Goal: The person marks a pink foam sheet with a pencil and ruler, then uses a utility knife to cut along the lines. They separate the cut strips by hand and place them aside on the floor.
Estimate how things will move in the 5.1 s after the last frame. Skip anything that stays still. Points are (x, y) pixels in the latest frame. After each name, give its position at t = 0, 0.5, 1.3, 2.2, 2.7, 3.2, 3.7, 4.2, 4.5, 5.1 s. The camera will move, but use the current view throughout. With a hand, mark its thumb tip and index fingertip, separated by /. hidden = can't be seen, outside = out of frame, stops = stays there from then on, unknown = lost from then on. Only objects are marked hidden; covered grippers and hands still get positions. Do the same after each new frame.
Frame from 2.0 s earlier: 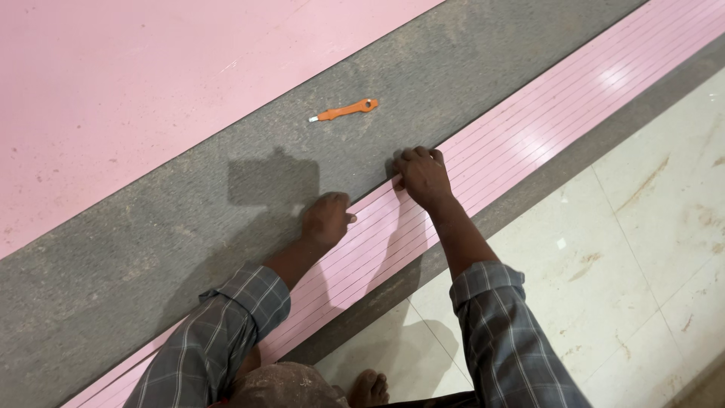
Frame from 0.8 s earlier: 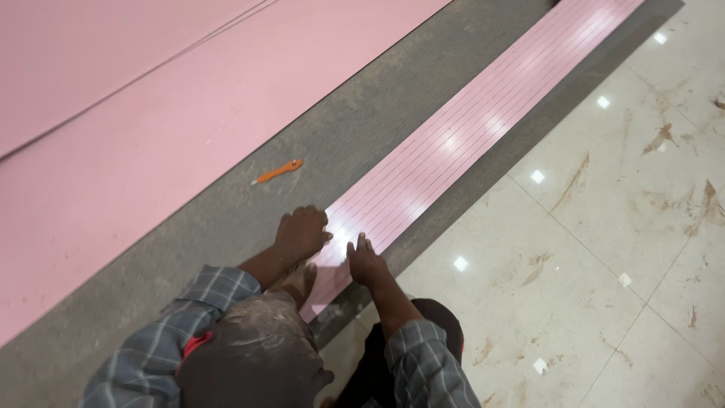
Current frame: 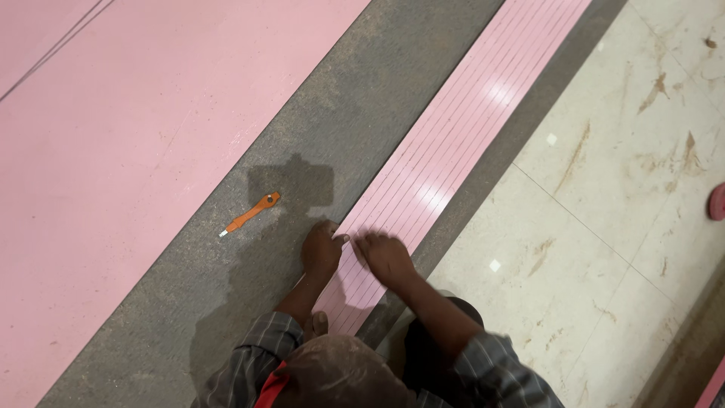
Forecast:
long pink sheet with scored lines: (391, 215) (388, 219) (403, 213) (421, 181) (428, 164) (433, 163) (437, 156) (444, 148) (448, 137) (446, 132)
left hand: (347, 235)/(337, 229) (344, 234)/(337, 232) (370, 202)/(358, 200) (403, 155)/(391, 154) (420, 137)/(405, 132) (423, 130)/(408, 124) (419, 138)/(417, 108) (392, 185)/(417, 161) (387, 180)/(405, 165) (441, 158)/(432, 135)
right hand: (360, 250)/(359, 241) (349, 224)/(343, 218) (373, 188)/(372, 182) (411, 131)/(409, 133) (428, 114)/(421, 108) (428, 106)/(428, 93) (435, 194)/(443, 143) (434, 196)/(440, 144) (435, 186)/(437, 147) (437, 185)/(431, 154)

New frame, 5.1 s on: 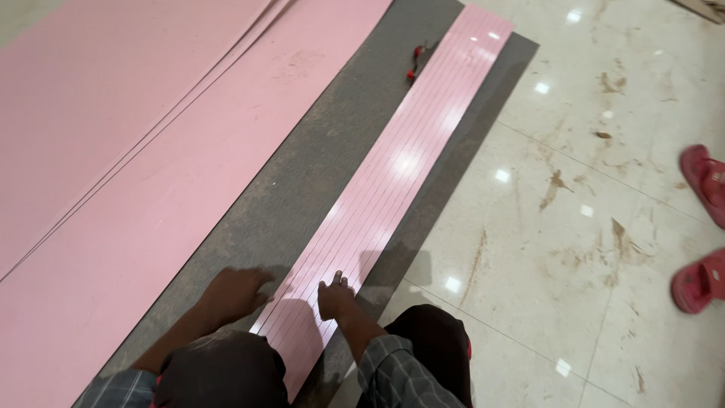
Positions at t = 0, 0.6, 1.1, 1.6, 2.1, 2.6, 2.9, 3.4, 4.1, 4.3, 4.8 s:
long pink sheet with scored lines: (334, 261) (349, 238) (358, 215) (352, 226) (334, 254) (336, 254) (341, 248) (342, 243) (345, 239) (339, 240) (349, 232)
left hand: (268, 302)/(268, 281) (317, 241)/(308, 232) (338, 212)/(331, 210) (341, 212)/(330, 212) (315, 249)/(306, 247) (314, 246)/(304, 246) (332, 215)/(325, 216) (333, 214)/(327, 210) (348, 198)/(339, 198) (354, 187)/(345, 187) (361, 176)/(356, 173)
right hand: (326, 312)/(325, 281) (348, 275)/(342, 267) (340, 196)/(339, 194) (346, 199)/(345, 194) (320, 240)/(317, 234) (321, 236)/(318, 229) (337, 209)/(332, 209) (339, 205)/(337, 203) (351, 189)/(348, 186) (362, 171)/(357, 169) (360, 161)/(361, 164)

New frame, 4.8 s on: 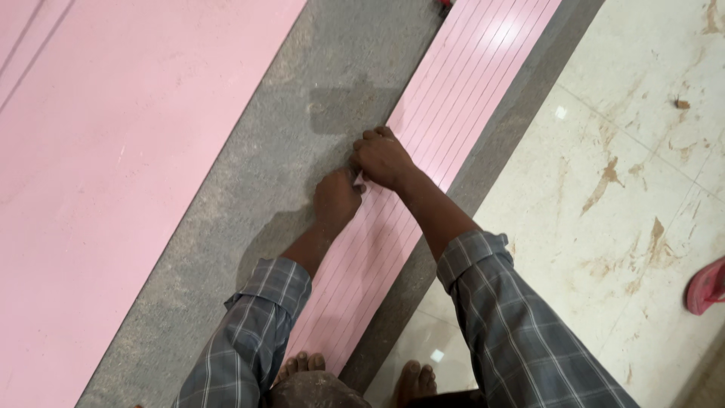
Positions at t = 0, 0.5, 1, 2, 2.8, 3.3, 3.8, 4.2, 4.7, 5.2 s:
long pink sheet with scored lines: (351, 278) (355, 275) (376, 231) (392, 198) (428, 154) (424, 150) (418, 162) (434, 144) (446, 118) (408, 164)
metal hand plane with red handles: (445, 7) (445, 7) (445, 7) (445, 7) (445, 7) (445, 7) (445, 7) (445, 7) outside outside
left hand: (363, 186)/(355, 179) (359, 209)/(345, 189) (329, 228)/(316, 195) (410, 206)/(380, 184) (459, 150)/(445, 124) (401, 129)/(380, 120) (392, 128)/(379, 124) (440, 39)/(415, 19) outside (419, 77)/(403, 45)
right hand: (362, 165)/(362, 169) (396, 212)/(407, 153) (409, 217)/(402, 155) (398, 214)/(393, 161) (452, 123)/(473, 117) (472, 121)/(476, 128) (475, 114)/(480, 124) stops

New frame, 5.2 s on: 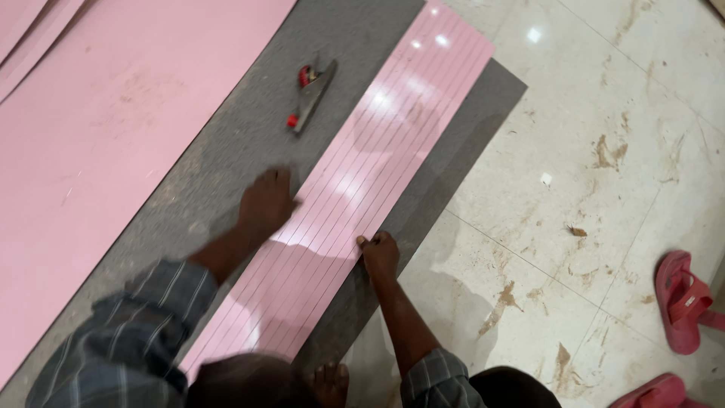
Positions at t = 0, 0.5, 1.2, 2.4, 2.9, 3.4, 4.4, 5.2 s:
long pink sheet with scored lines: (289, 283) (279, 307) (262, 319) (267, 328) (243, 352) (239, 356) (250, 337) (242, 353)
narrow pink strip: hidden outside outside outside outside outside (111, 386) (112, 393)
left hand: (298, 205)/(284, 177) (282, 254)/(267, 249) (238, 308)/(229, 302) (263, 369)/(248, 371) (249, 279)/(236, 273) (260, 277)/(252, 273) (280, 240)/(271, 239) (276, 250)/(268, 243)
right hand: (359, 238)/(369, 244) (324, 248)/(318, 218) (283, 249)/(272, 224) (283, 235)/(271, 227) (288, 247)/(274, 228) (265, 263)/(260, 254) (287, 225)/(284, 214) (273, 240)/(273, 232)

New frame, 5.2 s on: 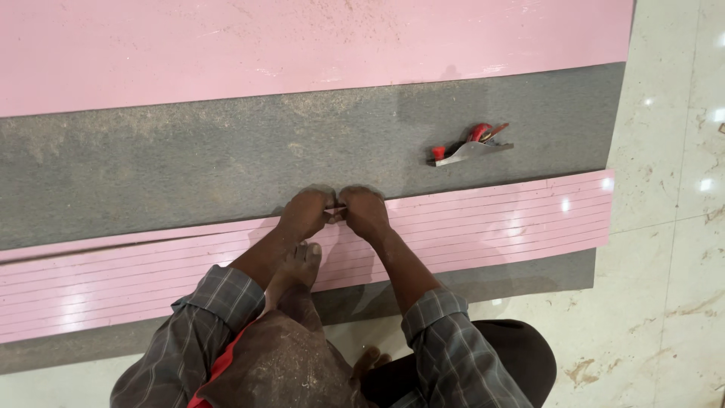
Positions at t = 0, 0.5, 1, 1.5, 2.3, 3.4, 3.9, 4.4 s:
long pink sheet with scored lines: (244, 266) (261, 263) (288, 254) (334, 247) (366, 247) (391, 242) (395, 249) (423, 236)
narrow pink strip: (159, 236) (177, 229) (200, 229) (236, 220) (276, 220) (318, 219) (391, 275) hidden
left hand: (332, 218)/(331, 206) (354, 215)/(354, 201) (369, 216)/(365, 203) (395, 207)/(389, 198) (426, 200)/(421, 192) (468, 195)/(460, 187) (444, 219)/(449, 189) (466, 278)/(461, 257)
right hand: (338, 210)/(343, 204) (363, 210)/(367, 200) (382, 206)/(384, 196) (405, 203)/(412, 192) (443, 198)/(448, 189) (483, 193)/(488, 184) (471, 258)/(489, 239) (470, 257)/(473, 234)

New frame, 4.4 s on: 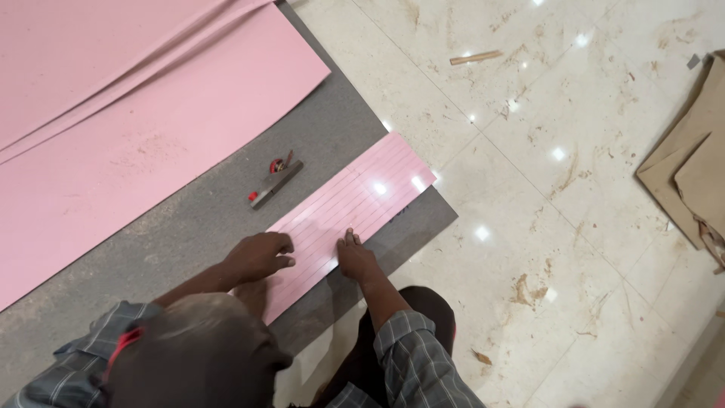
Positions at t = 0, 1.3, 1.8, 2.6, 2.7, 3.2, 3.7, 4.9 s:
long pink sheet with scored lines: (294, 261) (278, 250) (285, 247) (342, 203) (345, 200) (353, 196) (359, 184) (369, 186)
narrow pink strip: hidden (156, 282) (173, 269) (196, 241) (194, 239) (207, 231) (216, 218) (206, 238)
left hand: (291, 263)/(285, 251) (313, 201)/(308, 196) (333, 187)/(326, 182) (348, 169)/(345, 166) (347, 166)/(343, 165) (365, 155)/(359, 154) (373, 149)/(367, 149) (367, 155)/(364, 155)
right hand: (344, 253)/(338, 235) (322, 190)/(323, 185) (336, 179)/(335, 174) (354, 162)/(351, 161) (353, 162)/(351, 161) (371, 146)/(369, 144) (382, 130)/(379, 131) (401, 138)/(406, 130)

